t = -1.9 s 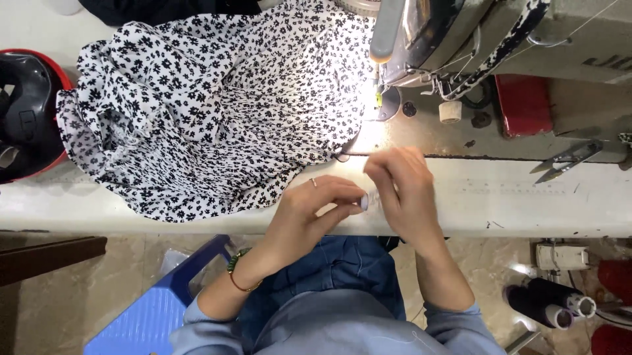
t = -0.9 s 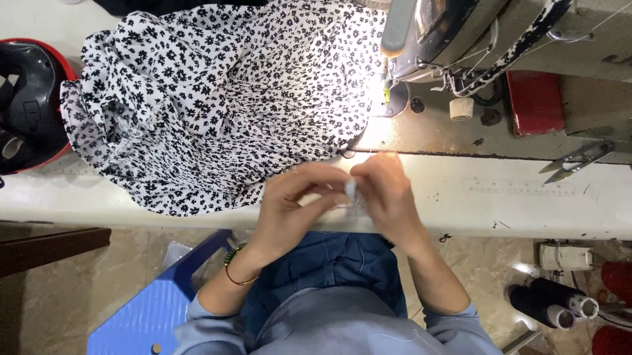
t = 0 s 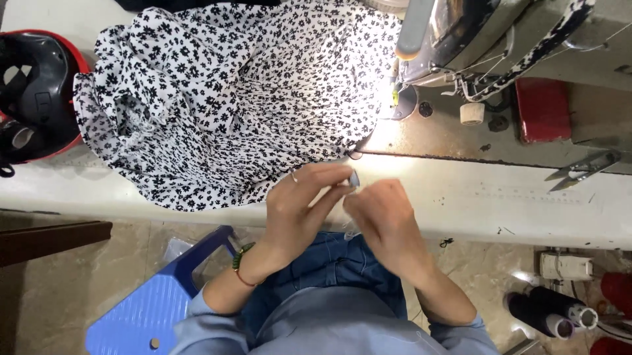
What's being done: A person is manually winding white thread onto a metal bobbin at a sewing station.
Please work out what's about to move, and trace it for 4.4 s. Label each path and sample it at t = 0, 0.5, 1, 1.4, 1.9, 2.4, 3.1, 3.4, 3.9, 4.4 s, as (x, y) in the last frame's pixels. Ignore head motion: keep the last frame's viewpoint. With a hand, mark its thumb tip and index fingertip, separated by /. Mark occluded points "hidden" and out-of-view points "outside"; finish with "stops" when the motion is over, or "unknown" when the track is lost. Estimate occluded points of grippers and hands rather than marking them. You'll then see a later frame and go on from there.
small metal bobbin with white thread: (354, 179) (353, 178) (357, 181) (363, 185) (346, 169) (344, 167) (353, 182) (356, 186) (350, 187) (336, 156)
tangled bunch of white thread: (352, 230) (362, 233) (365, 216) (368, 203) (361, 189) (362, 180) (386, 196) (408, 187) (374, 192) (357, 180)
left hand: (349, 186)/(355, 168) (350, 185)/(356, 171) (354, 186)/(358, 179) (357, 193)/(363, 175) (347, 170)/(354, 154) (342, 170)/(348, 152) (353, 187)/(357, 168) (353, 192)/(358, 169) (349, 191)/(357, 168) (329, 162)/(338, 143)
right hand: (347, 202)/(349, 210) (369, 205)/(363, 213) (360, 178)/(361, 187) (369, 164)/(364, 177) (377, 161)/(365, 154) (350, 184)/(363, 161) (362, 179)/(359, 169) (382, 165)/(379, 167) (373, 166)/(367, 168) (344, 185)/(367, 177)

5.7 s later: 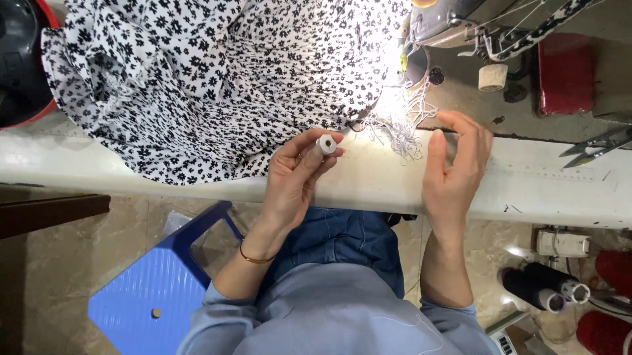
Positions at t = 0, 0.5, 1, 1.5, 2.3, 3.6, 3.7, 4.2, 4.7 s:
small metal bobbin with white thread: (327, 144) (317, 138) (186, 120) (268, 140) (261, 148) (160, 135) (142, 136) (205, 138) (227, 146)
tangled bunch of white thread: (403, 126) (404, 121) (529, 145) (467, 161) (453, 131) (477, 129) (465, 141) (425, 139) (465, 187)
left hand: (320, 148)/(325, 131) (311, 143)/(314, 124) (184, 133)/(179, 109) (265, 147)/(262, 129) (259, 154)/(255, 135) (159, 149)/(149, 125) (142, 152)/(129, 128) (203, 146)/(200, 128) (226, 153)/(227, 135)
right hand: (441, 131)/(440, 116) (398, 132)/(409, 135) (577, 162)/(571, 168) (474, 149)/(474, 136) (477, 138)/(465, 130) (581, 133)/(573, 128) (588, 135)/(584, 124) (439, 139)/(445, 128) (474, 169)/(477, 160)

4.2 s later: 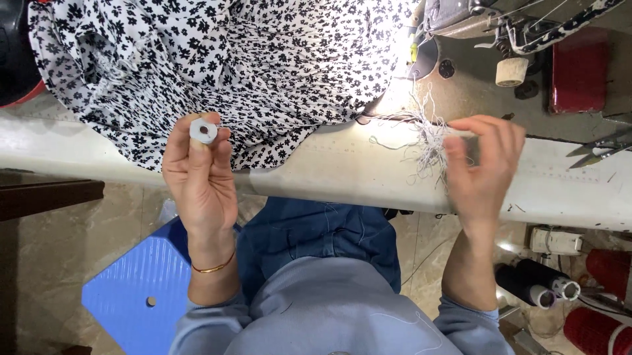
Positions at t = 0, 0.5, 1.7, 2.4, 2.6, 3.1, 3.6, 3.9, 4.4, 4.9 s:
small metal bobbin with white thread: (203, 131) (227, 140) (358, 200) (347, 163) (352, 168) (374, 201) (371, 197) (354, 173) (370, 198) (371, 197)
tangled bunch of white thread: (433, 138) (471, 186) (553, 159) stops
left hand: (201, 139)/(197, 120) (225, 148)/(226, 128) (354, 202)/(364, 188) (345, 167)/(351, 151) (348, 170)/(355, 157) (370, 202)/(378, 187) (366, 200)/(373, 185) (352, 180)/(352, 162) (360, 203)/(370, 187) (362, 211)/(367, 193)
right hand: (447, 138)/(453, 127) (479, 169)/(483, 161) (390, 170)/(381, 162) (355, 188)/(357, 185) (356, 192)/(356, 190) (389, 163)/(388, 167) (393, 148)/(390, 150) (355, 176)/(351, 176) (390, 170)/(388, 180) (392, 167)/(387, 172)

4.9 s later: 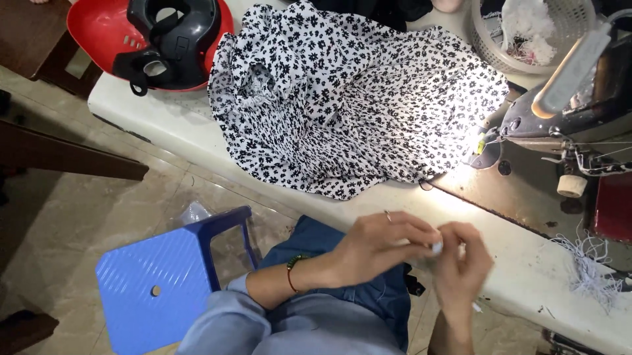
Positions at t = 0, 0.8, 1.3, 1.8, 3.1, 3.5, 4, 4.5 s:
small metal bobbin with white thread: (436, 247) (437, 242) (430, 220) (437, 225) (432, 205) (431, 202) (443, 224) (436, 211)
tangled bunch of white thread: (592, 271) (592, 271) (592, 271) (557, 270) (528, 258) (508, 251) (472, 246) (437, 240)
left hand: (425, 256)/(435, 242) (427, 253)/(435, 237) (423, 223)/(432, 216) (431, 228)/(441, 218) (425, 209)/(435, 198) (427, 209)/(434, 201) (436, 228)/(448, 218) (432, 217)/(442, 206)
right hand: (447, 231)/(442, 234) (435, 232)/(432, 227) (413, 241)/(408, 244) (441, 242)/(430, 245) (420, 219)/(414, 224) (428, 220)/(423, 223) (451, 200)/(442, 206) (438, 206)/(431, 210)

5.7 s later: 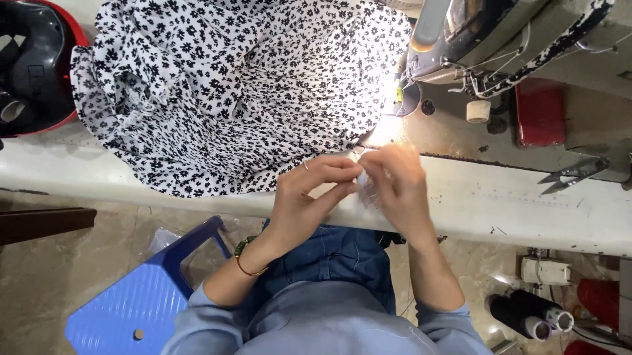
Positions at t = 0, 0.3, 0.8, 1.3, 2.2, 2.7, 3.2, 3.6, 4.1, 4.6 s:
small metal bobbin with white thread: (361, 177) (357, 168) (363, 150) (356, 144) (352, 148) (363, 160) (367, 175) (367, 184) (369, 181) (373, 182)
tangled bunch of white thread: (367, 192) (351, 202) (389, 174) (387, 166) (367, 171) (371, 162) (375, 154) stops
metal thread snips: (573, 176) (573, 176) (573, 176) (566, 184) (384, 169) (387, 165) stops
left hand: (361, 185)/(363, 170) (354, 173)/(358, 154) (364, 150)/(371, 135) (355, 146)/(363, 133) (350, 148)/(357, 133) (366, 162)/(371, 144) (369, 177)/(376, 160) (368, 187)/(374, 169) (370, 185)/(377, 168) (374, 185)/(380, 167)
right hand: (363, 160)/(358, 164) (354, 174)/(352, 180) (381, 159)/(379, 155) (561, 193)/(567, 169) (372, 176)/(366, 143) (375, 164)/(365, 134) (382, 170)/(384, 135) (383, 167)/(382, 139) stops

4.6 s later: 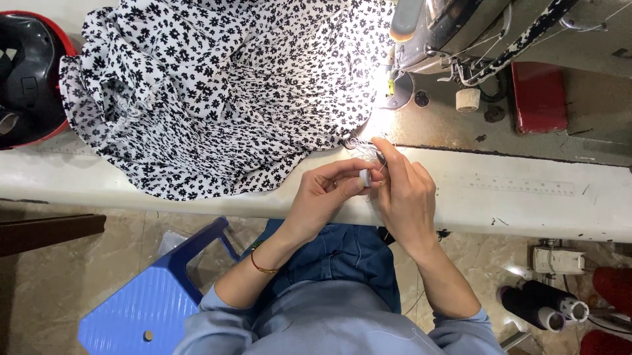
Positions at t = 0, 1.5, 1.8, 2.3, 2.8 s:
small metal bobbin with white thread: (365, 178) (366, 183) (374, 199) (336, 181) (359, 221)
tangled bunch of white thread: (363, 148) (513, 160) stops
metal thread snips: (380, 159) (551, 189) stops
left hand: (366, 181)/(373, 163) (365, 185)/(374, 170) (365, 203)/(379, 186) (328, 186)/(345, 170) (354, 224)/(357, 208)
right hand: (377, 166)/(375, 139) (391, 187)/(378, 184) (402, 202)/(397, 198) (393, 195)/(391, 200) (375, 214)/(356, 190)

